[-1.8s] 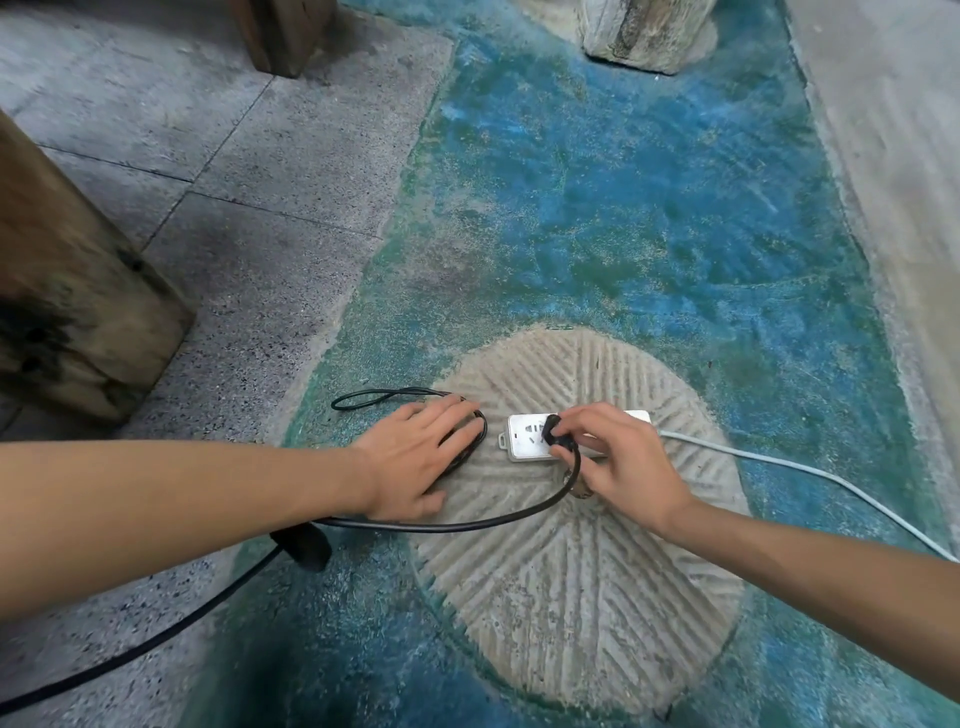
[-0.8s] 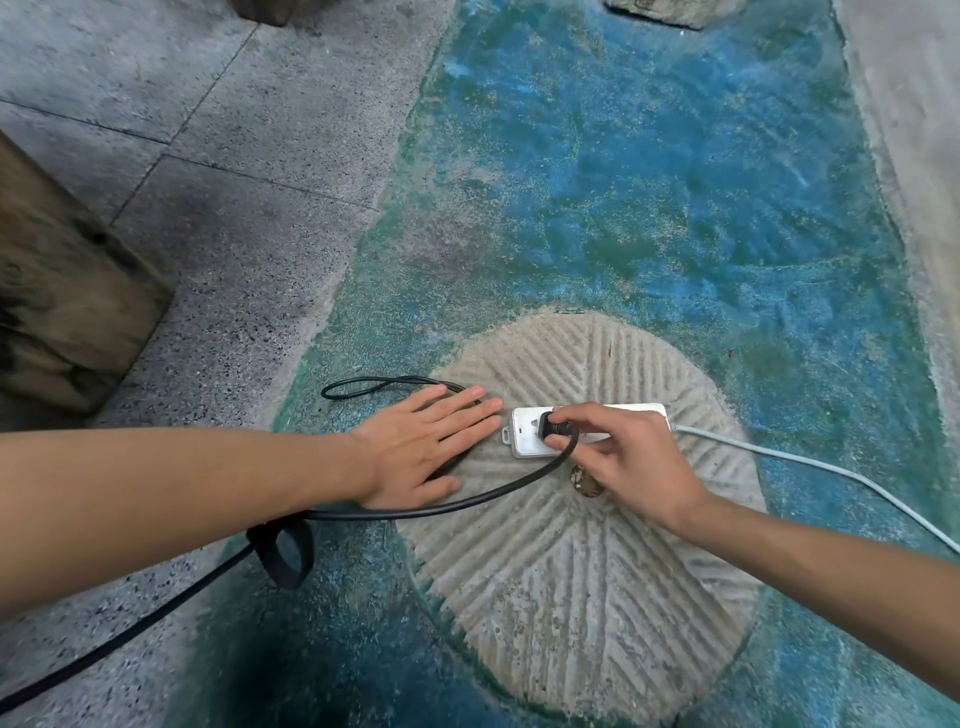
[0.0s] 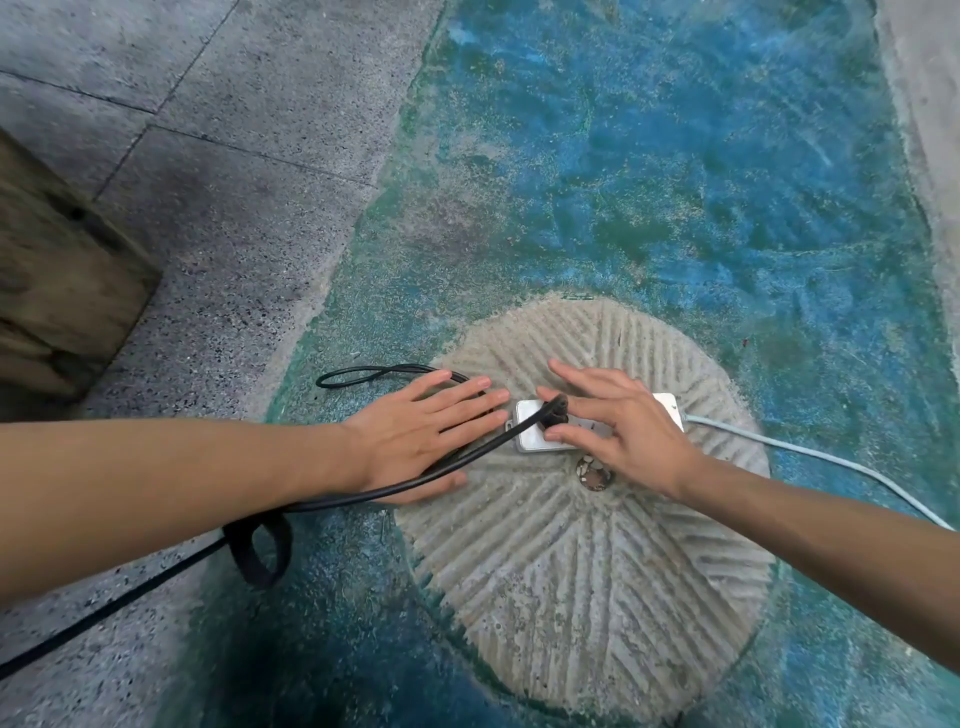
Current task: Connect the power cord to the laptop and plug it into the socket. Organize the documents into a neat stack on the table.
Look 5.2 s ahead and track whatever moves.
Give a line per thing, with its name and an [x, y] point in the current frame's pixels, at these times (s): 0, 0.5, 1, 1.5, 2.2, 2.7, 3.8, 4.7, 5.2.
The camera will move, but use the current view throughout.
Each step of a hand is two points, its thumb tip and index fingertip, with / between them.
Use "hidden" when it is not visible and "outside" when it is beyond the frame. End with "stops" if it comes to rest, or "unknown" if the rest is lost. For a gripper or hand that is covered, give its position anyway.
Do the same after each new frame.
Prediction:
left hand: [470, 469]/[505, 400] [473, 467]/[507, 404] [470, 464]/[509, 406] [472, 469]/[508, 406] [474, 469]/[511, 411] [482, 397]/[495, 318] unknown
right hand: [552, 432]/[537, 391] [550, 433]/[536, 397] [551, 437]/[538, 394] [553, 431]/[540, 403] [550, 439]/[541, 395] [658, 505]/[665, 375] unknown

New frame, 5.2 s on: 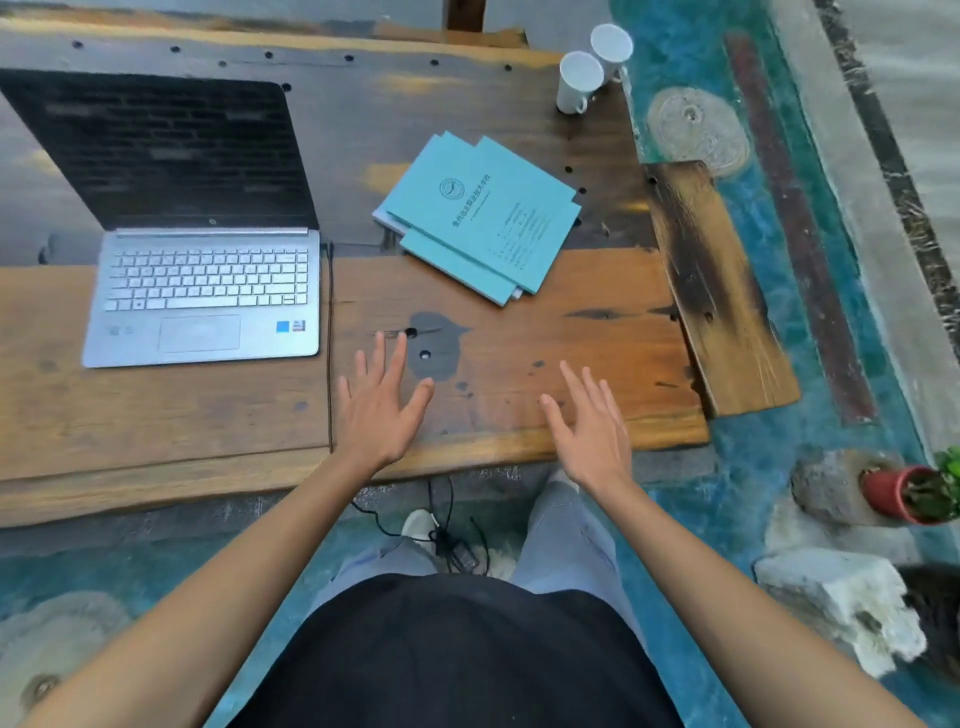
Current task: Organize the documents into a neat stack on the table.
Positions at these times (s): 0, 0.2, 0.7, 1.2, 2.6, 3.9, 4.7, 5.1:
stack of teal booklets: [480, 215] [480, 215] [480, 215] [488, 217] [515, 225] [503, 237] [485, 212] [472, 224]
left hand: [430, 378]/[400, 334] [451, 327]/[417, 290] [519, 255]/[474, 244] [496, 241]/[477, 254] [473, 188]/[485, 176] [472, 198]/[474, 206] [477, 242]/[470, 251] [460, 246]/[450, 261]
right hand: [547, 397]/[565, 362] [557, 335]/[569, 301] [582, 212]/[578, 198] [568, 197]/[567, 199] [566, 237]/[558, 229] [555, 249]/[549, 247] [516, 148]/[507, 156] [502, 169]/[499, 174]

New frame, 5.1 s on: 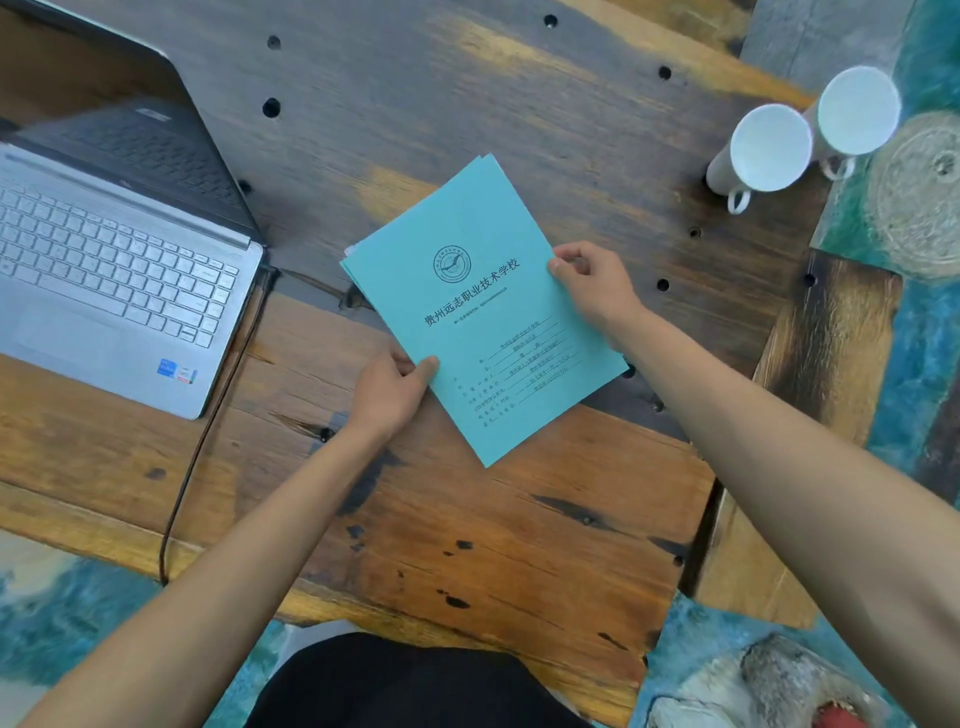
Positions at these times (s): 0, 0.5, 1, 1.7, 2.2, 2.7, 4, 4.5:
stack of teal booklets: [483, 308] [487, 300] [501, 305] [548, 520] [492, 576] [492, 572] [478, 525] [430, 448]
left hand: [433, 356]/[416, 364] [430, 313]/[425, 309] [446, 352]/[438, 305] [416, 521]/[424, 484] [367, 544]/[388, 536] [368, 530]/[398, 523] [349, 540]/[351, 487] [353, 410]/[367, 401]
right hand: [554, 260]/[550, 259] [565, 274]/[568, 264] [578, 289]/[607, 258] [642, 542]/[646, 507] [581, 594]/[589, 559] [588, 595]/[599, 574] [574, 582]/[582, 556] [508, 475]/[509, 469]

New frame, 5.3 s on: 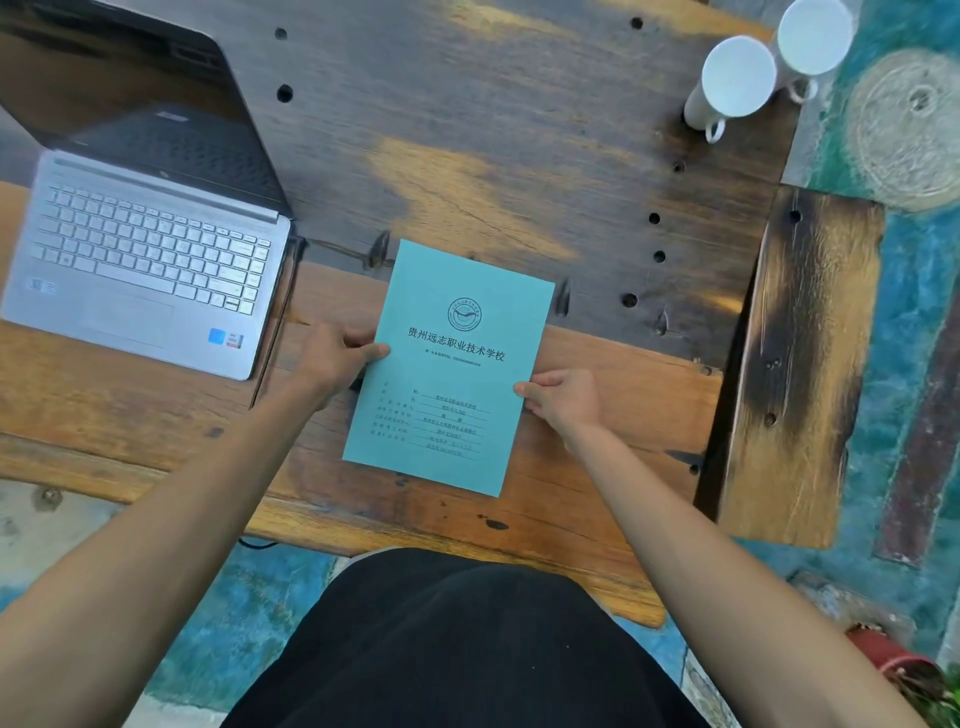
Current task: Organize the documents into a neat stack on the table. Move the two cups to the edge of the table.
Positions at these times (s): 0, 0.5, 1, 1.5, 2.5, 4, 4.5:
white cup: [734, 84] [734, 84] [734, 84] [734, 84] [739, 80] [628, 482] [581, 578]
white cup: [810, 42] [810, 42] [810, 42] [810, 42] [811, 41] [764, 458] [690, 596]
left hand: [383, 345]/[386, 338] [406, 358]/[387, 303] [515, 394]/[494, 320] [674, 331]/[637, 271] [725, 124]/[728, 136] [605, 524]/[621, 531] [557, 612]/[569, 615]
right hand: [516, 388]/[519, 387] [545, 393]/[557, 387] [633, 421]/[676, 378] [762, 329]/[793, 282] [816, 85]/[795, 93] [750, 491]/[740, 506] [681, 627]/[663, 627]

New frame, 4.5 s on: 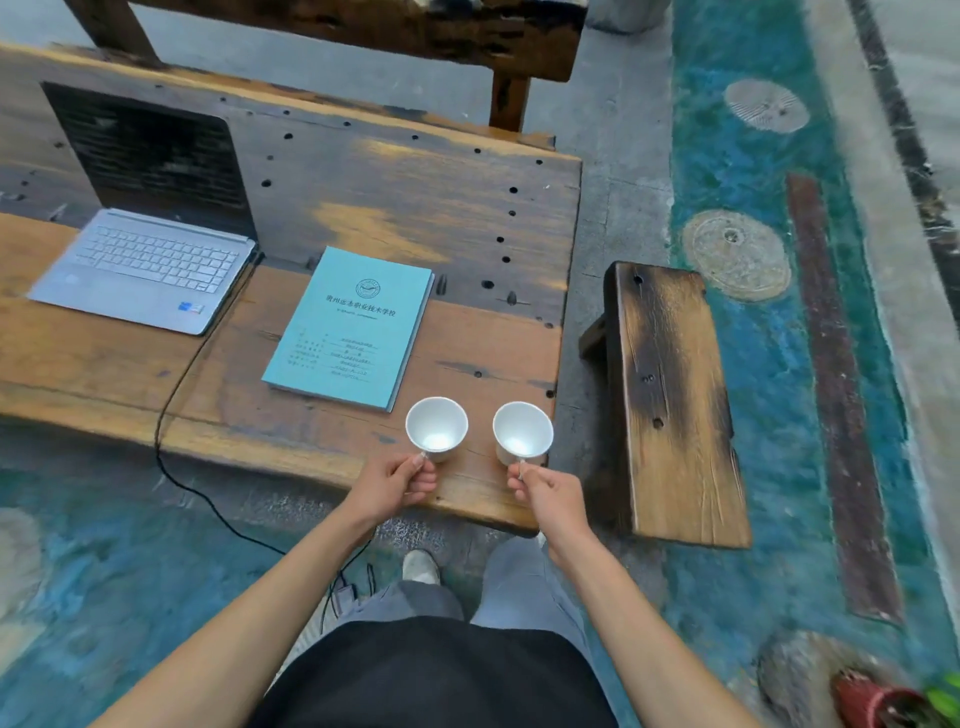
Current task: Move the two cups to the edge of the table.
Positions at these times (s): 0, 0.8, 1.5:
white cup: [437, 428] [433, 449] [431, 449]
white cup: [522, 432] [509, 462] [505, 466]
left hand: [419, 460]/[433, 473] [419, 485]/[432, 490] [415, 483]/[425, 483]
right hand: [524, 470]/[508, 469] [502, 503]/[493, 497] [498, 502]/[492, 500]

